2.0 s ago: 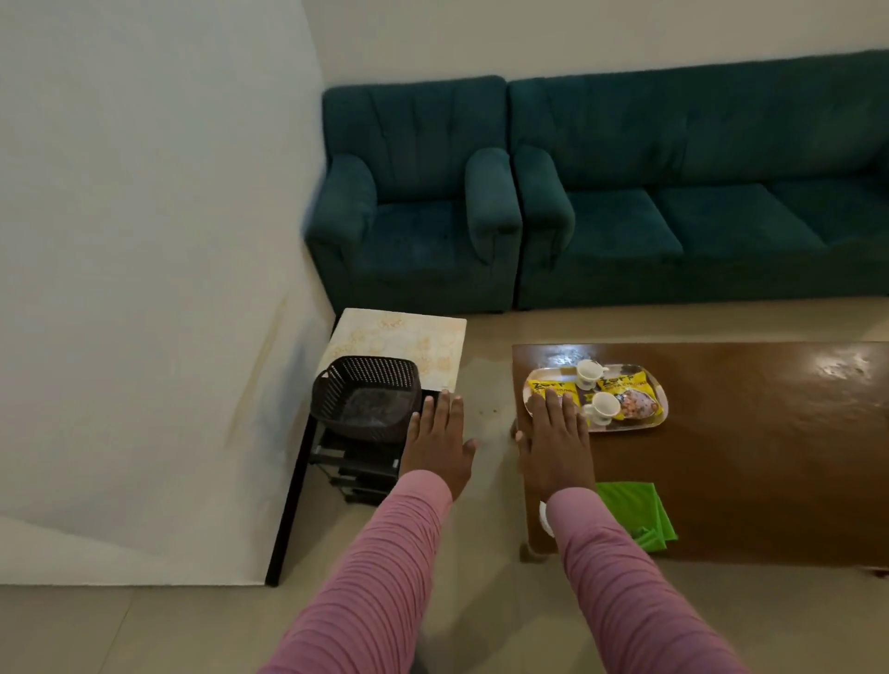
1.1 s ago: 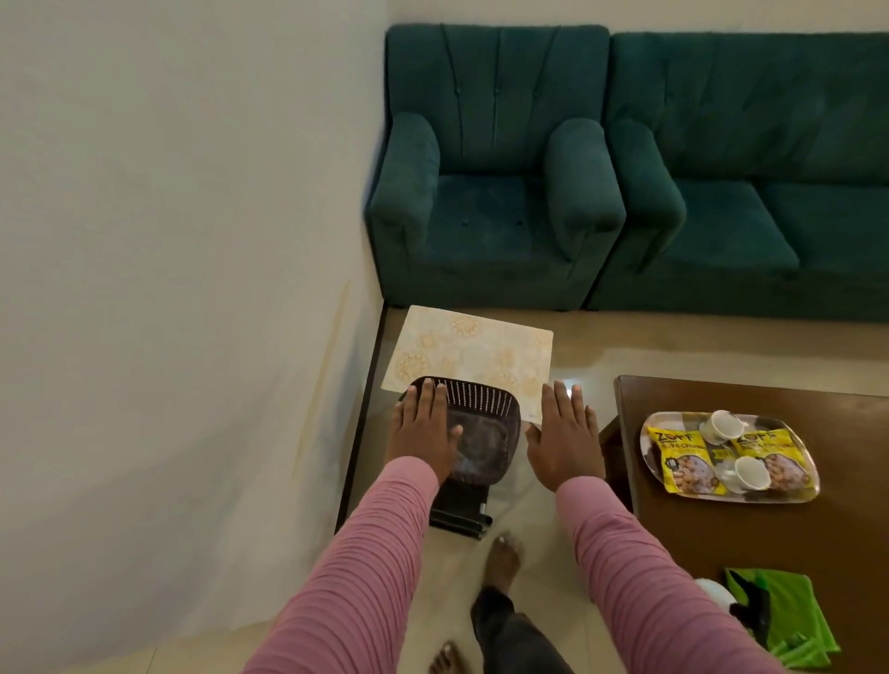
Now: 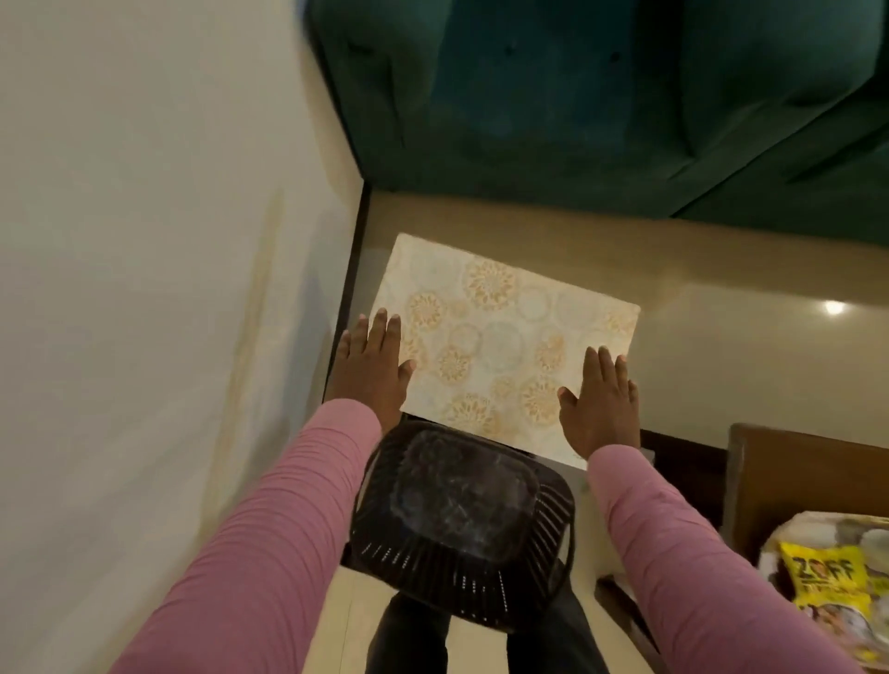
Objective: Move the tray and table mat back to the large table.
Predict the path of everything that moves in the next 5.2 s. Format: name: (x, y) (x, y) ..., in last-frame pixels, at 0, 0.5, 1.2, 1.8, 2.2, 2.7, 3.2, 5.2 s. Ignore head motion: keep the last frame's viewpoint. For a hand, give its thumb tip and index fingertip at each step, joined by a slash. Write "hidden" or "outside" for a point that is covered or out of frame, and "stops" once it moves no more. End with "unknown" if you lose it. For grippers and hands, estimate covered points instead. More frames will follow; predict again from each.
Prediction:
cream floral table mat: (500, 347) (496, 344) (505, 309) (580, 623) outside outside outside outside
left hand: (407, 356)/(389, 310) (385, 331)/(369, 317) (339, 293)/(344, 285) (249, 569)/(238, 525) outside outside outside outside
right hand: (568, 386)/(596, 346) (594, 381)/(629, 368) (668, 339)/(666, 325) outside outside outside outside outside

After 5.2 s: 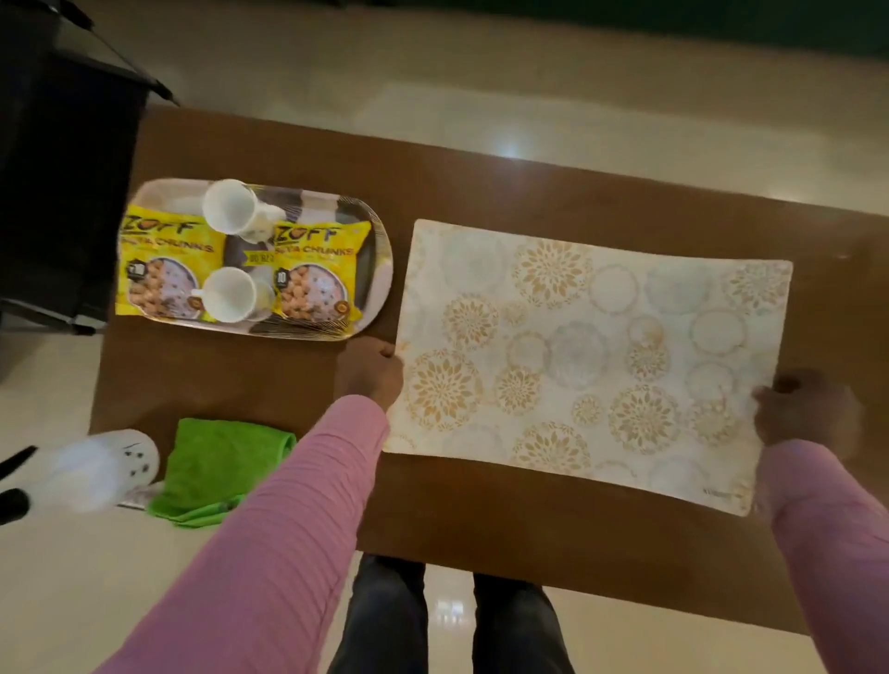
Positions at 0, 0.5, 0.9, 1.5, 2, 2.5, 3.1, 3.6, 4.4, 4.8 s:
left hand: (395, 356)/(396, 350) (393, 351)/(384, 344) (392, 359)/(380, 347) (461, 392)/(435, 347) (556, 546)/(528, 440) outside/(354, 560) outside/(114, 650) outside (120, 266)/(119, 234) (114, 250)/(135, 250)
right hand: (766, 391)/(776, 389) (734, 385)/(741, 385) (740, 387)/(748, 368) (714, 377)/(787, 345) (756, 552)/(858, 493) outside/(749, 663) outside (202, 584)/(291, 489) (349, 276)/(395, 252) (396, 269)/(393, 285)

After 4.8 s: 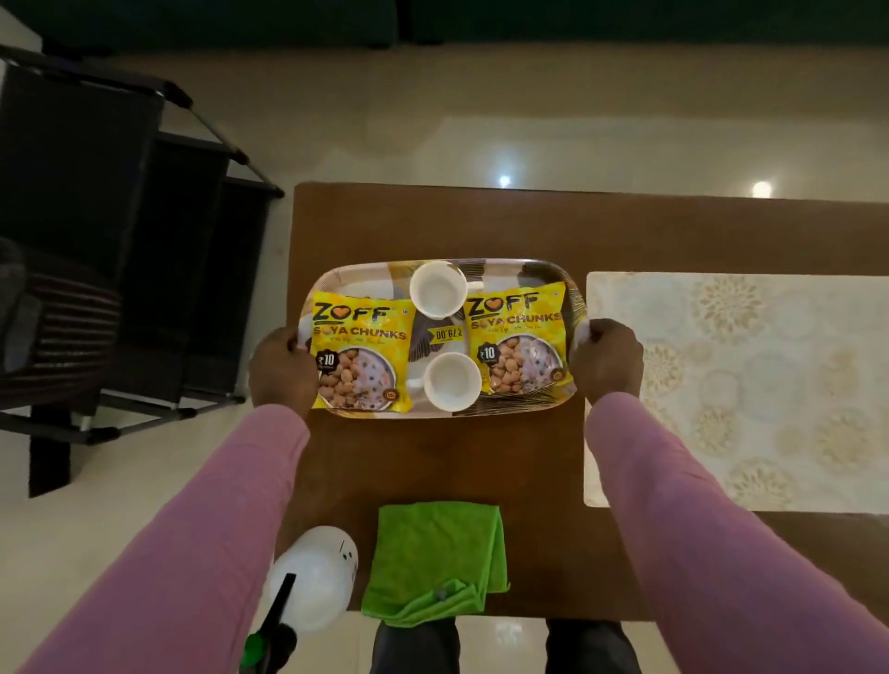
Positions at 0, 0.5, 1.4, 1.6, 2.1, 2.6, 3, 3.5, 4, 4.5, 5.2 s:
tray with cups and yellow snack packets: (443, 338) (610, 378) (738, 385) (742, 385) (751, 371) stops
white spray bottle with black and green nozzle: (306, 586) (306, 586) (306, 586) (306, 586) (306, 586) (306, 586) (306, 586) (306, 586) (314, 606) outside outside
green cleaning cloth: (436, 561) (436, 561) (436, 561) (436, 561) (436, 561) (436, 561) (436, 561) (436, 561) (416, 567) outside outside
left hand: (298, 342)/(307, 336) (473, 382)/(472, 364) (626, 383)/(621, 369) (632, 381)/(619, 363) (584, 437)/(555, 387) (504, 574)/(481, 506) (441, 667)/(421, 589) (323, 666)/(307, 647) (322, 629)/(291, 554) outside/(163, 657) outside
right hand: (590, 323)/(579, 337) (788, 376)/(767, 392) outside outside (780, 434)/(829, 412) (535, 548)/(578, 498) (470, 559)/(509, 518) (455, 554)/(527, 531) (440, 558)/(450, 541) outside/(418, 651) outside

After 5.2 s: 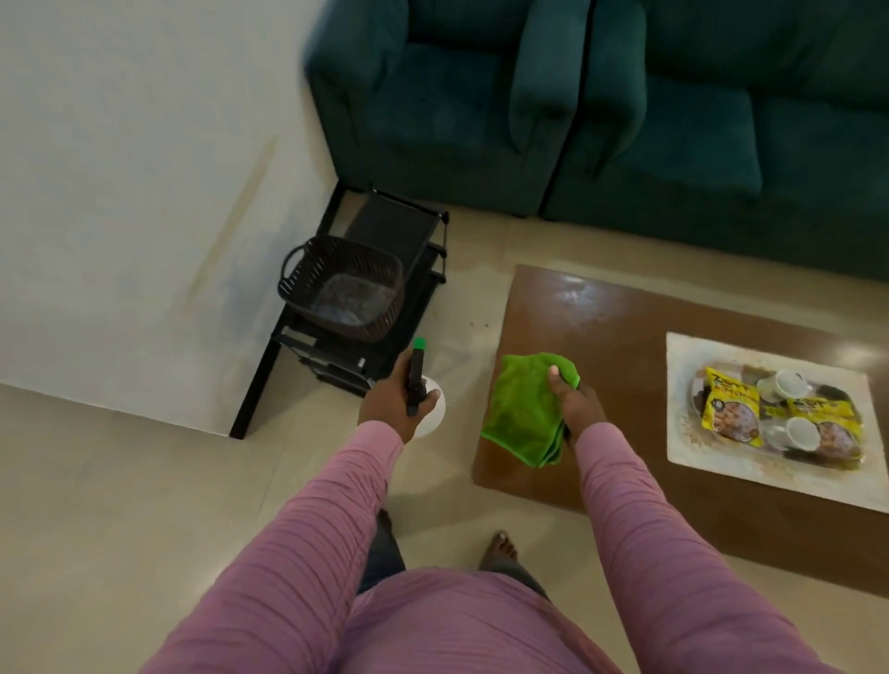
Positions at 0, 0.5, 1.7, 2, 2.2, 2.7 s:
white spray bottle with black and green nozzle: (421, 400) (291, 318) (317, 260) (321, 268) (320, 270) (312, 266)
green cleaning cloth: (529, 407) (390, 344) (357, 284) (354, 298) (360, 308) (345, 280)
left hand: (438, 393)/(414, 351) (302, 313)/(290, 272) (324, 263)/(328, 237) (329, 275)/(331, 247) (327, 275)/(330, 249) (296, 273)/(301, 256)
right hand: (546, 365)/(546, 378) (403, 303)/(419, 323) (354, 276)/(365, 274) (356, 290)/(370, 291) (375, 299)/(393, 300) (352, 279)/(381, 266)

